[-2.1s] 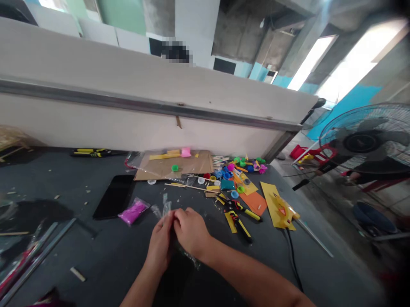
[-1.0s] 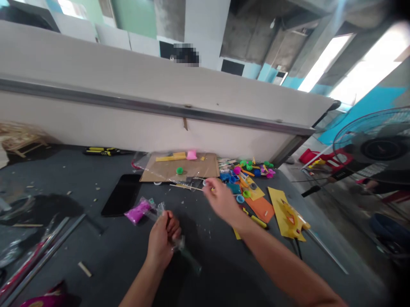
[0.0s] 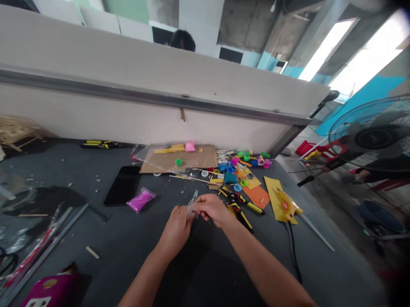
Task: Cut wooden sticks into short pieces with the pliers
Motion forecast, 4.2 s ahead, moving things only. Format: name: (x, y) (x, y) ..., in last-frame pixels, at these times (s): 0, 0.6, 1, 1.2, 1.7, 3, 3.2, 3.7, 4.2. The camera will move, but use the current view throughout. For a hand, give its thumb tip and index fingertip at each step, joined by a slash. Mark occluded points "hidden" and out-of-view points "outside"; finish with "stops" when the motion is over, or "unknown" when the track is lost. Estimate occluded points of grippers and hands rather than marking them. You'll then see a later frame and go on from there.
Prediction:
crumpled clear plastic wrapper: (192, 207) (190, 211) (192, 200) (190, 199) (184, 199) (202, 179) (200, 172) (203, 173) (203, 178)
left hand: (197, 216)/(195, 217) (190, 216)/(190, 217) (190, 208)/(188, 205) (185, 206)/(183, 203) (182, 205)/(180, 200) (199, 176)/(200, 174) (198, 175)/(199, 173) (199, 176)/(202, 174) (193, 175)/(197, 169)
right hand: (193, 206)/(194, 208) (186, 207)/(185, 212) (187, 203)/(187, 195) (186, 200)/(186, 200) (183, 205)/(184, 200) (203, 172)/(202, 173) (202, 177)/(199, 177) (205, 177)/(200, 176) (207, 172)/(205, 179)

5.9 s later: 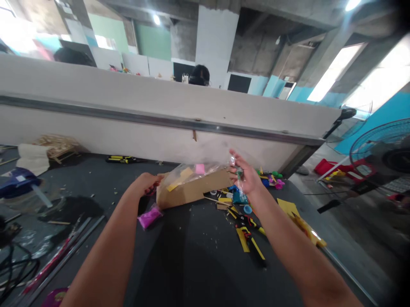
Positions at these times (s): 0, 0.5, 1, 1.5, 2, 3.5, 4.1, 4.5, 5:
crumpled clear plastic wrapper: (240, 175) (264, 208) (261, 213) (262, 210) (271, 210) (263, 208) (233, 200) stops
large clear plastic bag: (197, 167) (211, 201) (207, 201) (211, 186) (216, 176) (202, 173) (192, 189) (193, 192) (192, 192)
left hand: (165, 178)/(160, 185) (177, 182)/(175, 186) (175, 189)/(169, 193) (174, 188)/(171, 189) (180, 178)/(182, 178) (162, 174)/(160, 171) (216, 201)/(209, 182) (217, 199)/(208, 182) (220, 199)/(211, 192)
right hand: (234, 162)/(231, 152) (256, 199)/(252, 191) (249, 200)/(249, 206) (254, 196)/(252, 196) (263, 192)/(259, 191) (252, 191)/(249, 186) (231, 201)/(226, 189) (232, 200)/(227, 189) (230, 202)/(224, 191)

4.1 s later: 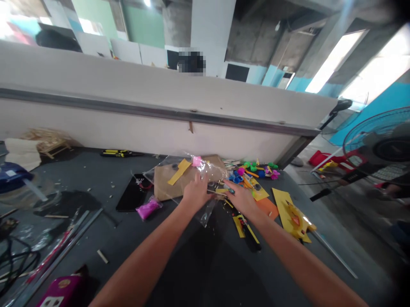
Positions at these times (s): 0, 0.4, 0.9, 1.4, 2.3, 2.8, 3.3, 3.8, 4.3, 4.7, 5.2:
crumpled clear plastic wrapper: (229, 190) (232, 189) (230, 191) (253, 176) hidden hidden hidden (180, 161) stops
large clear plastic bag: (189, 181) (190, 183) (189, 184) (201, 184) (185, 178) (182, 177) (173, 170) (179, 161) stops
stick with cardboard scraps: hidden hidden hidden hidden hidden hidden (219, 197) (222, 195) (222, 201) (229, 194) (216, 194)
left hand: (213, 192)/(206, 174) (214, 190)/(204, 174) (216, 190)/(208, 183) (203, 186)/(203, 184) (218, 184)/(218, 181) (216, 176)/(216, 174) (187, 152)/(187, 148) (198, 154)/(199, 147) (195, 169)/(196, 168) (213, 182)/(212, 186) (205, 181)/(204, 185)
right hand: (227, 191)/(222, 180) (228, 190)/(223, 180) (226, 192)/(220, 182) (246, 180)/(245, 166) unknown

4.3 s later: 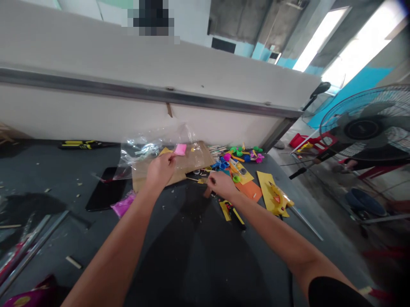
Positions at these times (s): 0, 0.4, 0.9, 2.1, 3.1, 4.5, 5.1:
large clear plastic bag: (157, 149) (157, 149) (157, 149) (157, 149) (156, 152) (145, 160) (145, 160)
black and yellow pliers: (235, 212) (235, 212) (235, 212) (235, 212) (235, 212) (235, 212) (251, 219)
yellow-handled cutting pliers: (237, 200) (237, 200) (237, 200) (237, 200) (237, 200) (237, 200) (248, 204)
short yellow paper scrap: (225, 211) (225, 211) (225, 211) (225, 211) (225, 211) (225, 211) (234, 203)
stick with cardboard scraps: (208, 189) (214, 182) (201, 183) (189, 178) (212, 154) (149, 158) (149, 158)
left hand: (177, 159)/(178, 157) (197, 171)/(197, 175) (189, 170)/(188, 175) (179, 167)/(181, 172) (194, 148)/(184, 135) (207, 181)/(207, 183) (218, 200)/(219, 198)
right hand: (210, 181)/(209, 183) (210, 170)/(207, 173) (200, 192)/(202, 182) (198, 179)/(197, 180) (217, 147)/(218, 147) (232, 211)/(235, 189) (241, 211)/(249, 192)

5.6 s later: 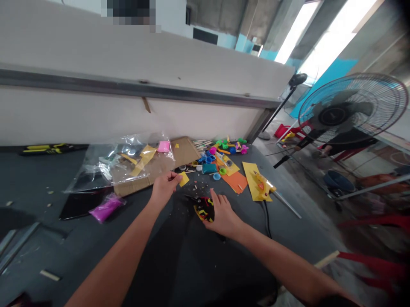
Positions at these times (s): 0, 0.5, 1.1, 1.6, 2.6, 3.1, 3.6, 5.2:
large clear plastic bag: (125, 161) (125, 161) (125, 161) (125, 161) (125, 161) (125, 161) (125, 161) (117, 154)
black and yellow pliers: (209, 215) (207, 206) (209, 206) (239, 196) (232, 206) stops
yellow-handled cutting pliers: (208, 206) (214, 199) (211, 197) (243, 191) (238, 207) stops
short yellow paper scrap: (183, 179) (179, 181) (185, 190) (175, 185) (171, 202) (166, 200) (178, 202) hidden
left hand: (181, 176)/(180, 179) (177, 177)/(177, 182) (183, 185)/(185, 188) (173, 182)/(175, 185) (169, 197)/(171, 200) (166, 194)/(169, 195) (179, 193)/(183, 191) (138, 140)/(136, 124)
right hand: (205, 220)/(212, 189) (199, 206)/(197, 207) (198, 204)/(204, 185) (234, 195)/(242, 185) (192, 190)/(192, 181) (191, 190)/(190, 187) (179, 190)/(174, 195) (161, 154)/(158, 155)

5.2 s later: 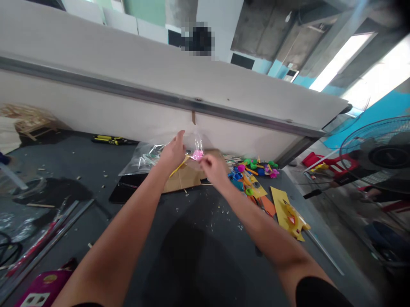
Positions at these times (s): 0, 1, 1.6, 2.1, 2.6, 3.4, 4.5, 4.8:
large clear plastic bag: (163, 153) (161, 163) stops
short wooden stick: (193, 158) (194, 184) (198, 197) (195, 213) (195, 217) (196, 211) (193, 205) (188, 200)
left hand: (183, 146)/(185, 131) (187, 176)/(187, 179) (189, 194)/(191, 201) (186, 220)/(187, 221) (186, 222)/(188, 228) (186, 227)/(190, 220) (192, 214)/(196, 218) (189, 210)/(190, 213)
right hand: (200, 162)/(196, 162) (202, 189)/(199, 186) (202, 198)/(200, 199) (196, 215)/(195, 209) (197, 217)/(193, 213) (198, 213)/(193, 211) (203, 203)/(201, 209) (212, 197)/(211, 189)

